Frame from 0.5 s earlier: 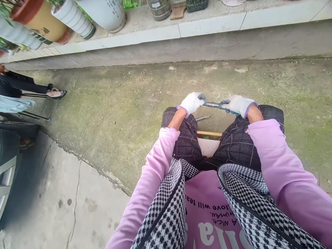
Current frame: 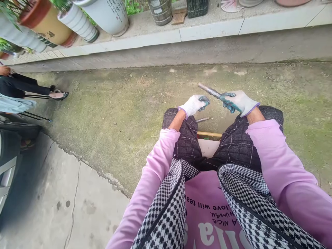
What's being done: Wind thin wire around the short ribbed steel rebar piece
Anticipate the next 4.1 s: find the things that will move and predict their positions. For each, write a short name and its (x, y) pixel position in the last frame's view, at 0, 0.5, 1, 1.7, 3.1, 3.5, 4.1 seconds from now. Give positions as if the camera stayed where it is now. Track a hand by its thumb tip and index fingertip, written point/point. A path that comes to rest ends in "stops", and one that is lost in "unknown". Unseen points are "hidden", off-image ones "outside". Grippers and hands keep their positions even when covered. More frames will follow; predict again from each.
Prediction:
short wire-wrapped rebar piece: (217, 95) (216, 109) (215, 108) (225, 92) (218, 99) (216, 114) (216, 102)
right hand: (214, 98)/(216, 100) (217, 112)/(221, 113) (217, 112)/(223, 113) (224, 97)/(224, 101) (216, 103)/(218, 106) (215, 116)/(220, 118) (217, 105)/(222, 107)

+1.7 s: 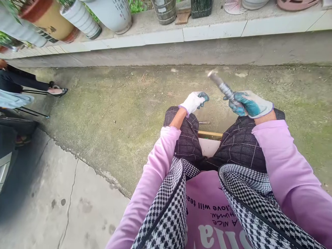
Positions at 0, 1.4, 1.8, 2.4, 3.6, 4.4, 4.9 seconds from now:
short wire-wrapped rebar piece: (227, 92) (220, 99) (217, 114) (218, 102) (217, 115) (226, 86) (230, 77)
thin wire: hidden (213, 101) hidden hidden hidden (220, 95) (222, 91)
right hand: (226, 97)/(226, 101) (219, 103)/(220, 106) (216, 116)/(221, 118) (218, 105)/(222, 107) (220, 118)/(224, 119) (220, 92)/(223, 95) (221, 86)/(231, 86)

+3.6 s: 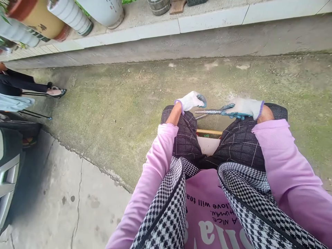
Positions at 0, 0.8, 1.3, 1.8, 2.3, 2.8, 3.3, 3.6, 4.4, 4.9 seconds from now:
short wire-wrapped rebar piece: (216, 112) (225, 82) (229, 72) (225, 54) (230, 28) (233, 34) (231, 34) (229, 38) (221, 31) (209, 76)
thin wire: hidden (219, 91) (221, 87) (219, 66) (225, 41) (222, 44) (222, 42) (217, 48) (213, 44) hidden
left hand: (203, 106)/(205, 105) (214, 95)/(213, 94) (215, 93)/(214, 93) (216, 79)/(216, 77) (221, 56)/(220, 52) (217, 51)/(214, 50) (217, 53)/(214, 51) unknown
right hand: (220, 115)/(223, 116) (219, 88)/(222, 91) (219, 82)/(230, 82) (220, 59)/(225, 61) (224, 30)/(231, 39) (223, 42)/(229, 41) (225, 40)/(225, 43) (220, 45)/(226, 44) (213, 27)/(215, 47) (209, 80)/(217, 81)

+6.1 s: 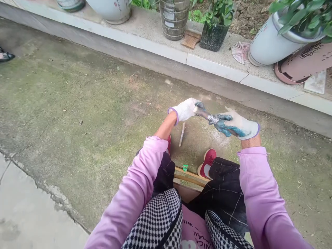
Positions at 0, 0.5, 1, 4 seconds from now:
short wire-wrapped rebar piece: (213, 119) (215, 111) (216, 105) (210, 119)
left hand: (202, 113)/(201, 114) (205, 114)/(203, 116) (217, 114)/(211, 116) unknown

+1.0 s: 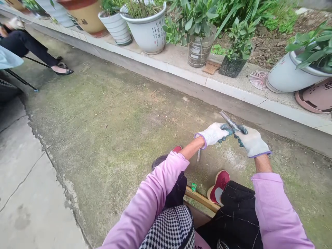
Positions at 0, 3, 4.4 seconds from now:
short wire-wrapped rebar piece: (233, 124) (226, 138) (237, 120)
right hand: (230, 132)/(235, 134) (224, 143)/(231, 144) (229, 127)/(235, 128)

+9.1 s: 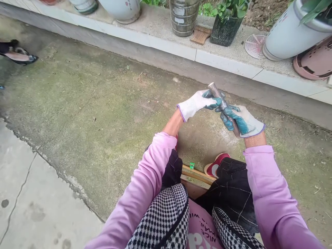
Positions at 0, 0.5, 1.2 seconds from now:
short wire-wrapped rebar piece: (223, 105) (222, 98) (240, 97)
left hand: (220, 103)/(219, 99) (222, 94)/(218, 90) (218, 105)/(213, 104)
right hand: (220, 109)/(222, 114) (217, 106)/(220, 104) (234, 105)/(229, 109)

